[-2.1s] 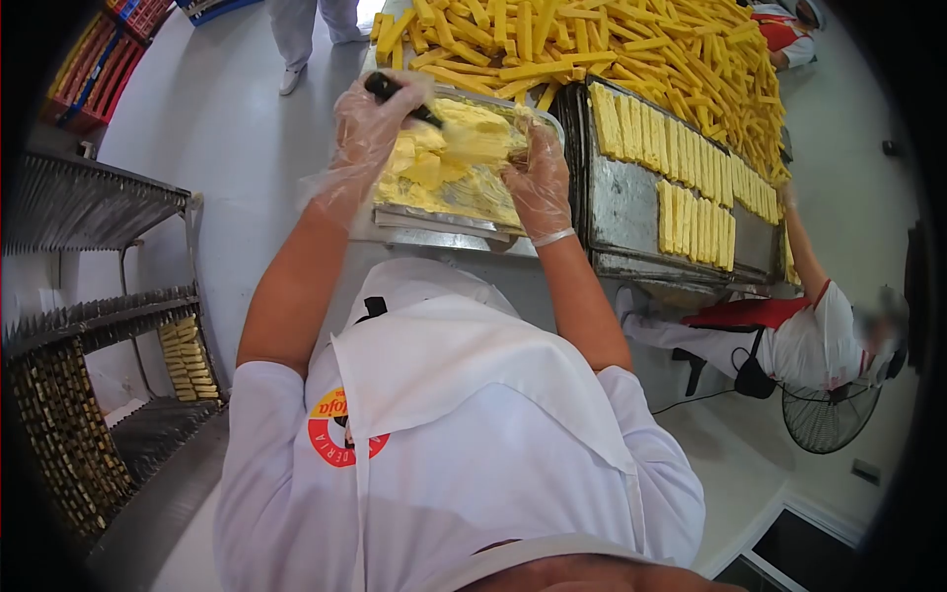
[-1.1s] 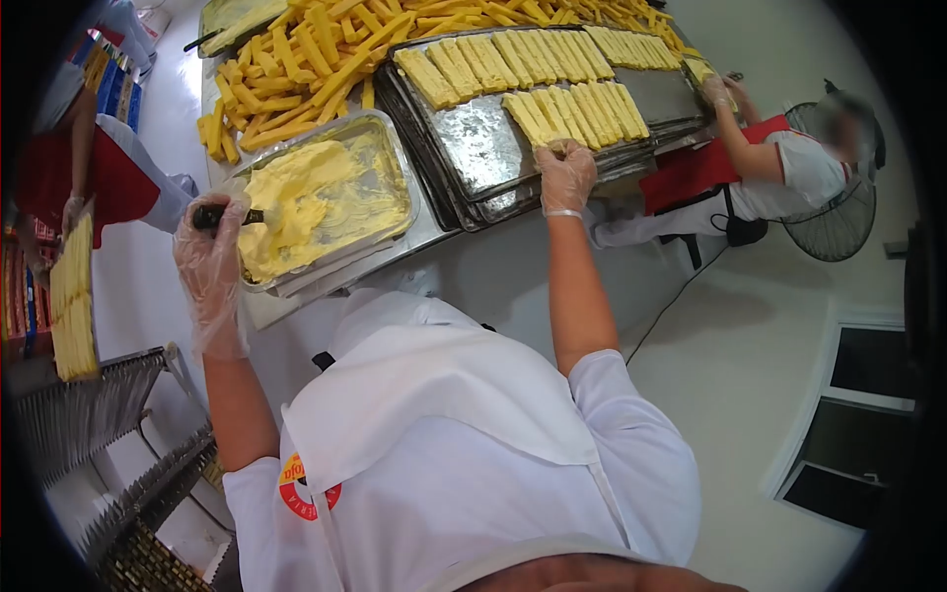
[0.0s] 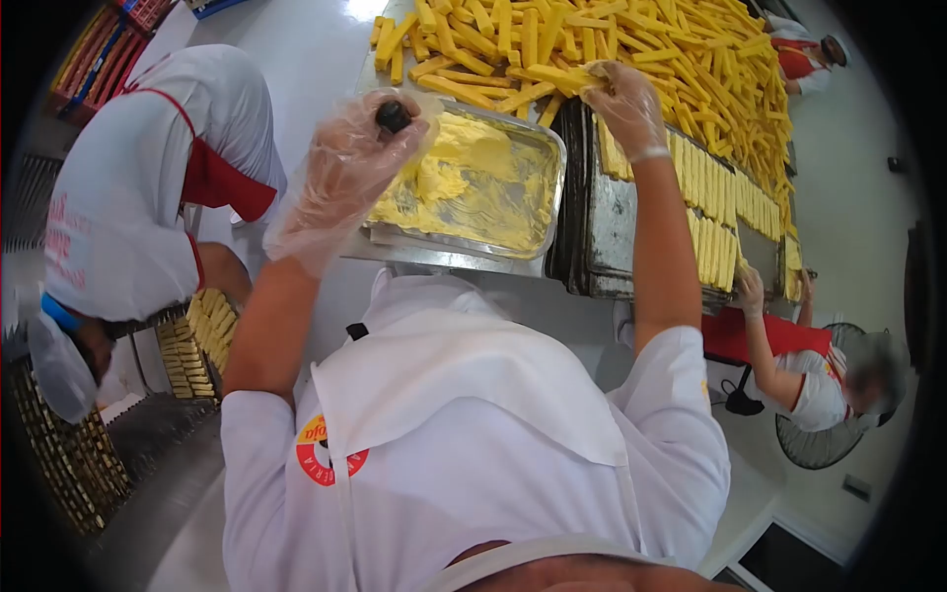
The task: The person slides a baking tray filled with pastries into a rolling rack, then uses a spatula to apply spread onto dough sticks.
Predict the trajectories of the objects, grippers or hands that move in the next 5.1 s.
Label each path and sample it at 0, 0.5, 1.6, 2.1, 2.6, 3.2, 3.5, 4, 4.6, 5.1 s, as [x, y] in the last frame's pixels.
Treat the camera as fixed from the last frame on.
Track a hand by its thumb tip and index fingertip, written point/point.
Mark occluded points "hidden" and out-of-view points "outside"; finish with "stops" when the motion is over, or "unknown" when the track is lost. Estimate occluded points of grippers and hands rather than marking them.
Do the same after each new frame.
black-handled spatula: [401, 123] [477, 176] [425, 141] [409, 140] [440, 146] [384, 170] [418, 203] [416, 136] [470, 166] [470, 164]
yellow dough stick: [562, 77] [494, 177] [471, 174] [482, 180] [651, 234] stops
yellow dough stick: hidden hidden hidden hidden hidden hidden hidden [502, 137] [506, 203] [501, 201]
left hand: [420, 128]/[413, 123] [483, 181]/[478, 164] [439, 143]/[429, 136] [416, 132]/[408, 125] [439, 123]/[432, 114] [383, 184]/[392, 160] [406, 215]/[419, 200] [427, 148]/[420, 133] [485, 176]/[482, 161] [478, 173]/[473, 164]
right hand: [599, 84]/[597, 71] [517, 197]/[514, 184] [514, 196]/[517, 183] [518, 200]/[536, 161] [652, 273]/[663, 266] [618, 120]/[631, 111] [510, 62]/[517, 42] [536, 153]/[534, 133] [519, 208]/[523, 186] [515, 197]/[520, 184]

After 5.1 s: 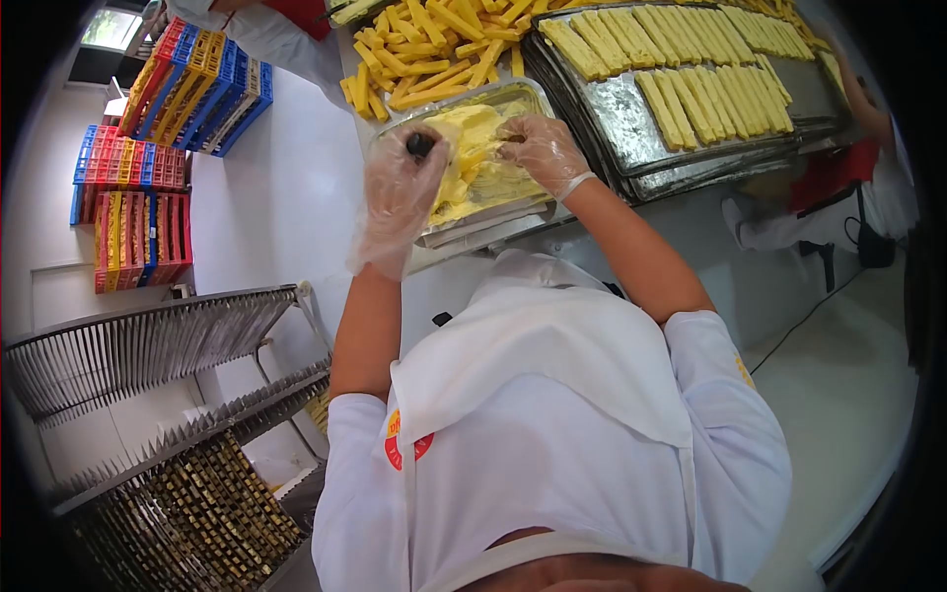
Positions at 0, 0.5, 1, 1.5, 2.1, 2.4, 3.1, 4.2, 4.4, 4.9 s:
black-handled spatula: [431, 145] [408, 168] [408, 164] [404, 155] [408, 159] [391, 161] [412, 182] [412, 155] [396, 172] [411, 141]
yellow dough stick: [473, 157] [469, 158] [469, 159] [476, 154] [645, 120] [644, 110] stops
yellow dough stick: hidden hidden hidden hidden hidden hidden [466, 23] [479, 164] [486, 159] [483, 156]
left hand: [441, 147]/[434, 144] [411, 159]/[401, 157] [405, 152]/[397, 148] [385, 140]/[381, 139] [403, 146]/[397, 144] [384, 151]/[378, 146] [421, 193]/[417, 182] [392, 140]/[385, 136] [393, 163]/[386, 161] [391, 128]/[383, 126]
right hand: [499, 148]/[504, 135] [502, 152]/[499, 124] [507, 154]/[497, 128] [509, 145]/[490, 113] [675, 137]/[676, 135] [674, 143]/[683, 144] [465, 40]/[478, 31] [512, 156]/[502, 124] [514, 158]/[508, 138] [506, 151]/[501, 119]

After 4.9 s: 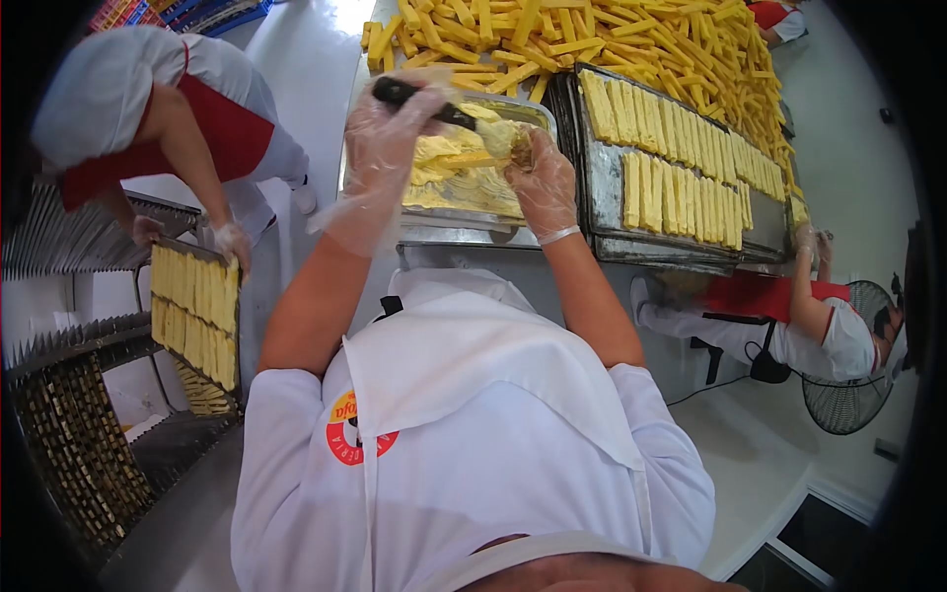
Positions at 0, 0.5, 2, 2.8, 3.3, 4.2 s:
black-handled spatula: [451, 114] [452, 109] [412, 117] [397, 121] [419, 125] [425, 129]
yellow dough stick: [471, 158] [465, 156] [628, 181] stops
yellow dough stick: hidden hidden [521, 10] [467, 135] [452, 157] [459, 158]
left hand: [442, 92]/[431, 85] [439, 92]/[430, 87] [409, 131]/[409, 118] [406, 116]/[399, 107] [412, 105]/[400, 100] [429, 138]/[425, 122]
right hand: [512, 167]/[522, 136] [506, 161]/[515, 121] [499, 38]/[523, 30] [521, 140]/[517, 128] [497, 164]/[496, 158] [491, 172]/[494, 149]

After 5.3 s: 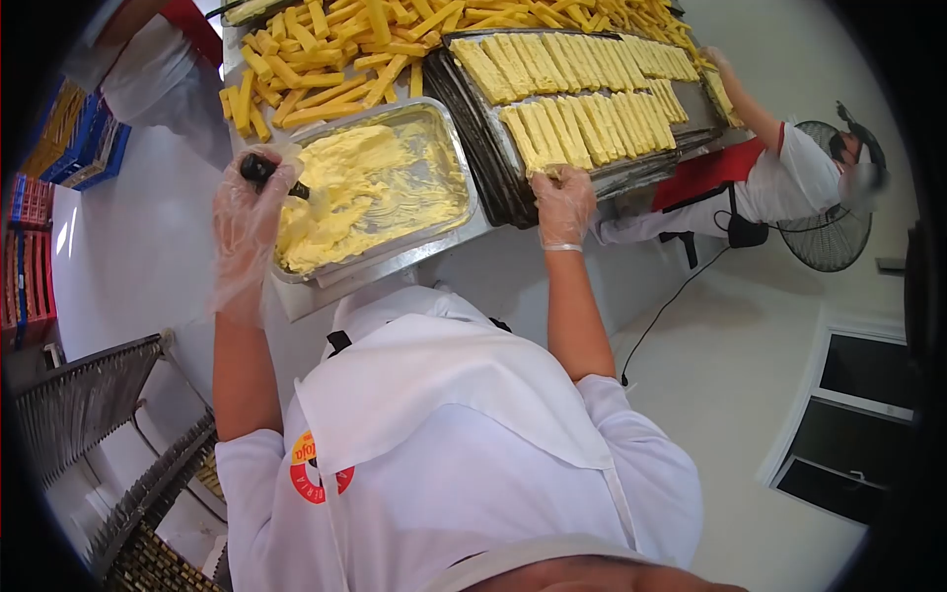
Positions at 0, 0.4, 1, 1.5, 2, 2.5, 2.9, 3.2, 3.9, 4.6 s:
black-handled spatula: [291, 186] [216, 208] [196, 236] [290, 200] [301, 206] [308, 203] [365, 161] [320, 183] [312, 181] [314, 191]
yellow dough stick: hidden hidden [367, 3] [397, 200] [384, 184] [382, 191] [376, 193] [374, 194] [401, 193] [517, 145]
left hand: [286, 168]/[277, 164] [204, 203]/[190, 194] [214, 244]/[192, 228] [308, 195]/[289, 187] [311, 202]/[300, 196] [289, 190]/[274, 187] [344, 151]/[321, 143] [330, 176]/[315, 165] [323, 174]/[309, 165] [314, 177]/[304, 168]
right hand: [539, 174]/[548, 172] [454, 66]/[462, 54] [377, 27]/[391, 18] [414, 162]/[419, 155] [426, 174]/[417, 162] [420, 188]/[420, 174] [415, 189]/[408, 144] [416, 193]/[405, 160] [450, 192]/[441, 173] [535, 182]/[544, 178]

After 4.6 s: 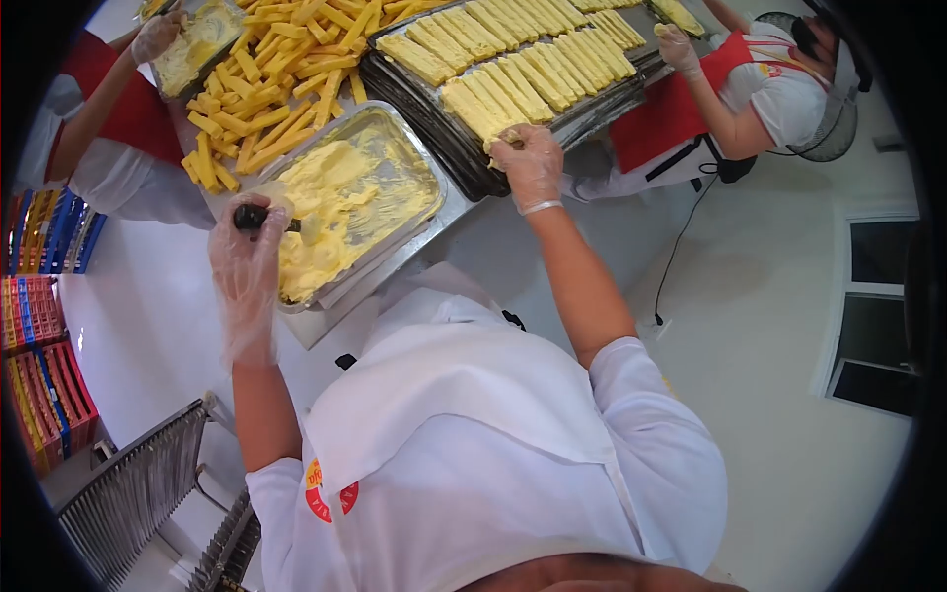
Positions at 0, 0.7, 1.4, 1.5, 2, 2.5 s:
black-handled spatula: [281, 223] [378, 220] [441, 226] [433, 228] [452, 213] [452, 213]
left hand: [276, 210]/[265, 206] [396, 218]/[379, 208] [445, 232]/[446, 213] [455, 239]/[447, 216] [611, 154]/[603, 147] [547, 112]/[549, 109]
right hand: [494, 147]/[504, 140] [506, 140]/[505, 128] [550, 138]/[551, 131] [575, 134]/[574, 130] [647, 141]/[640, 139] [677, 154]/[669, 147]

